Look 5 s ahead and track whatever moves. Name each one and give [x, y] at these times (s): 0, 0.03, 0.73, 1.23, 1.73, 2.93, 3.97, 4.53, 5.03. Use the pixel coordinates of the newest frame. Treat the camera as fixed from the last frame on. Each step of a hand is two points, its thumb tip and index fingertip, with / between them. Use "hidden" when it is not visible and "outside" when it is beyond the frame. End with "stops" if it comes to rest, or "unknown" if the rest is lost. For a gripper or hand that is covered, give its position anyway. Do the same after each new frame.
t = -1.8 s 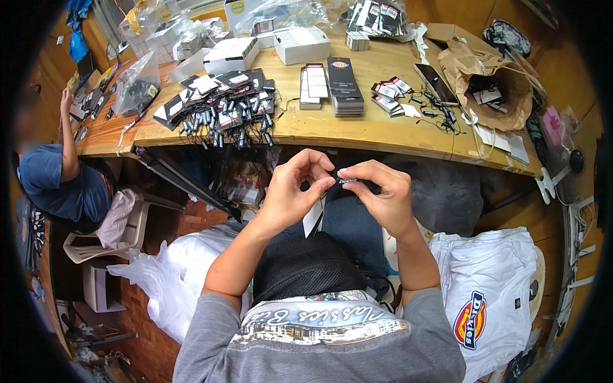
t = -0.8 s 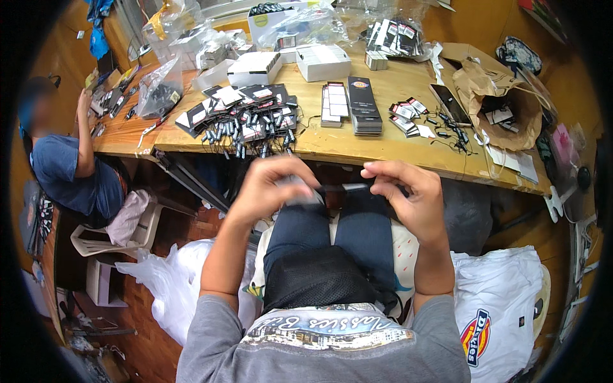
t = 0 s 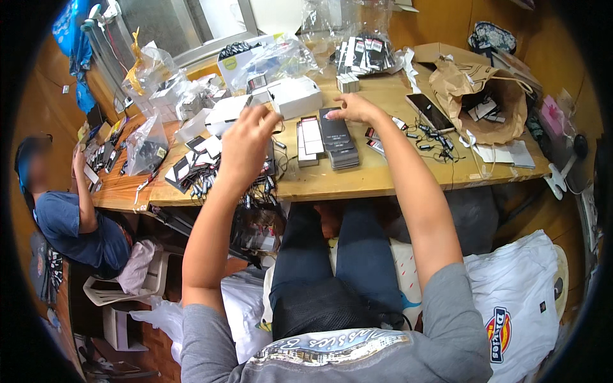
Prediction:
black Dickies hang tag: [335, 129] [335, 129] [331, 123] [328, 107] [303, 102] [353, 205] [377, 225] [333, 244] [324, 230]
long white label tag: [312, 136] [312, 136] [312, 131] [301, 109] [306, 96] [353, 215] [376, 233] hidden hidden
small barcode tag: hidden hidden hidden hidden hidden [346, 185] [391, 196] [342, 214] [341, 215]
black string with plastic seal: hidden hidden hidden hidden hidden hidden [394, 158] [375, 218] hidden
left hand: [268, 127]/[274, 119] [268, 123]/[273, 115] [311, 137]/[302, 110] [296, 95]/[288, 84] [310, 99]/[302, 92] [334, 177]/[337, 182] [388, 185]/[392, 184] [334, 204]/[336, 208] [337, 221]/[323, 216]
right hand: [331, 116]/[338, 101] [330, 118]/[337, 101] [332, 116]/[343, 100] [335, 79]/[336, 76] [363, 71]/[357, 67] [390, 146]/[391, 143] [401, 132]/[396, 126] [386, 202]/[379, 198] [349, 221]/[352, 219]

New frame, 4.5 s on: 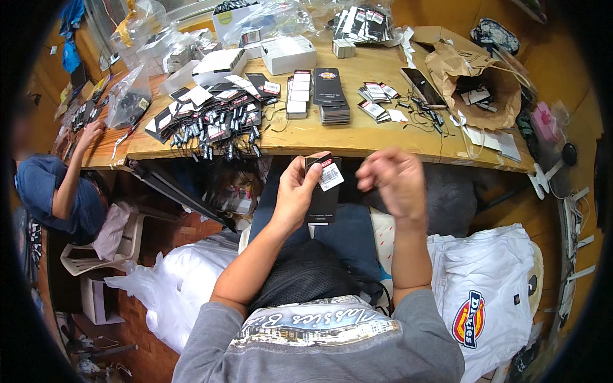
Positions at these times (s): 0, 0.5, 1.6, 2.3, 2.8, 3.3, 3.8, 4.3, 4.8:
black Dickies hang tag: [323, 196] [313, 181] [319, 181] [326, 184] [329, 184] [330, 185] [328, 193] [322, 226] [312, 213]
long white label tag: hidden hidden hidden [314, 194] hidden hidden hidden [311, 226] hidden
black string with plastic seal: [365, 178] hidden [338, 211] [338, 208] hidden hidden hidden hidden [296, 207]
left hand: [321, 163]/[322, 167] [323, 180]/[309, 173] [314, 188]/[316, 169] [307, 186]/[315, 170] [315, 196]/[322, 183] [318, 192]/[323, 180] [314, 203]/[323, 195] [312, 207]/[310, 197] [259, 190]/[257, 191]
right hand: [377, 162]/[370, 158] [335, 181]/[339, 179] [337, 185]/[342, 184] [342, 187]/[346, 182] [335, 191]/[344, 190] [335, 193]/[345, 193] [336, 201]/[343, 197] [323, 209]/[327, 203] [325, 218]/[319, 213]

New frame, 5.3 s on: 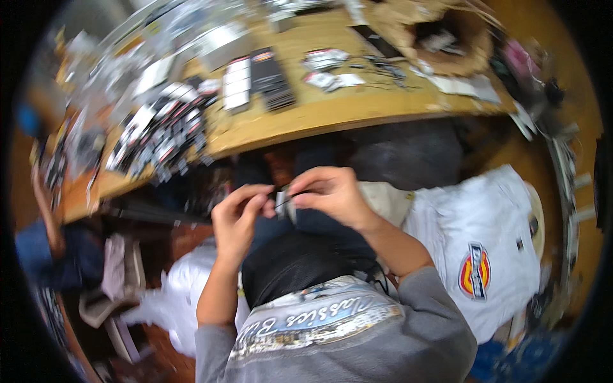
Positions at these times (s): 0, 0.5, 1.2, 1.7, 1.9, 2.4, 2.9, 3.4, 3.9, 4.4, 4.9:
black Dickies hang tag: [288, 206] [295, 214] [296, 217] [298, 219] [297, 218] [239, 192] [149, 126] stops
small barcode tag: hidden hidden hidden hidden hidden [227, 186] [145, 116] stops
black string with plastic seal: [282, 202] hidden hidden [300, 206] [298, 206] [262, 161] hidden hidden hidden hidden hidden
black Dickies hang tag: [267, 70] [267, 70] [267, 70] [267, 70] [267, 70] [267, 70] [267, 70] [261, 70] [262, 63] [255, 48] [221, 56]
long white label tag: [239, 77] [239, 77] [239, 77] [239, 77] [239, 77] [239, 77] [239, 77] [239, 77] [221, 58] [228, 75] [233, 98]
left hand: [263, 194]/[268, 189] [278, 194]/[278, 192] [287, 200]/[283, 193] [300, 204]/[285, 182] [299, 203]/[285, 182] [222, 189]/[223, 174] [143, 96]/[128, 84] [248, 83]/[232, 58] [222, 43]/[204, 37] [222, 49]/[214, 44] [217, 32]/[212, 34]
right hand: [297, 201]/[295, 189] [297, 202]/[298, 195] [302, 204]/[304, 199] [311, 208]/[310, 204] [305, 201]/[304, 197] [291, 152]/[285, 146] [236, 35]/[235, 25] [269, 69]/[267, 45] [266, 53]/[272, 34] [260, 30]/[258, 19] [257, 23]/[258, 21]

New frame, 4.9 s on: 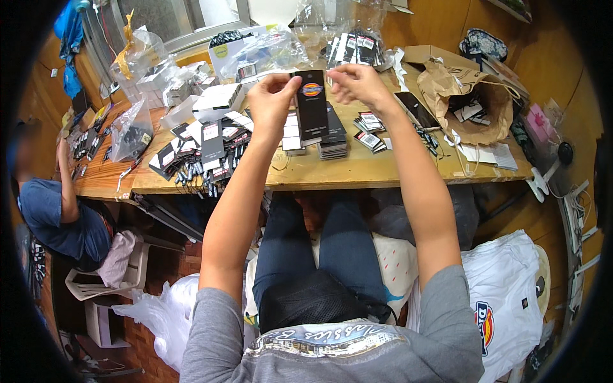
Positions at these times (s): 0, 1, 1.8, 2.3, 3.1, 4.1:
black Dickies hang tag: [311, 105] [339, 175] [337, 206] [347, 207] [330, 229] [315, 212]
long white label tag: [306, 142] [347, 203] [341, 235] [358, 244] [338, 261] hidden
small barcode tag: hidden [337, 166] [340, 195] [344, 186] [328, 215] [326, 208]
black string with plastic seal: hidden hidden [416, 82] [367, 182] [348, 195] [339, 213]
left hand: [299, 78]/[293, 78] [330, 157]/[319, 150] [333, 185]/[337, 179] [327, 174]/[344, 165] [317, 206]/[322, 200] [320, 214]/[316, 201]
right hand: [330, 79]/[330, 76] [343, 161]/[349, 162] [419, 81]/[414, 79] [375, 188]/[373, 182] [419, 149]/[414, 148] [336, 208]/[337, 204]

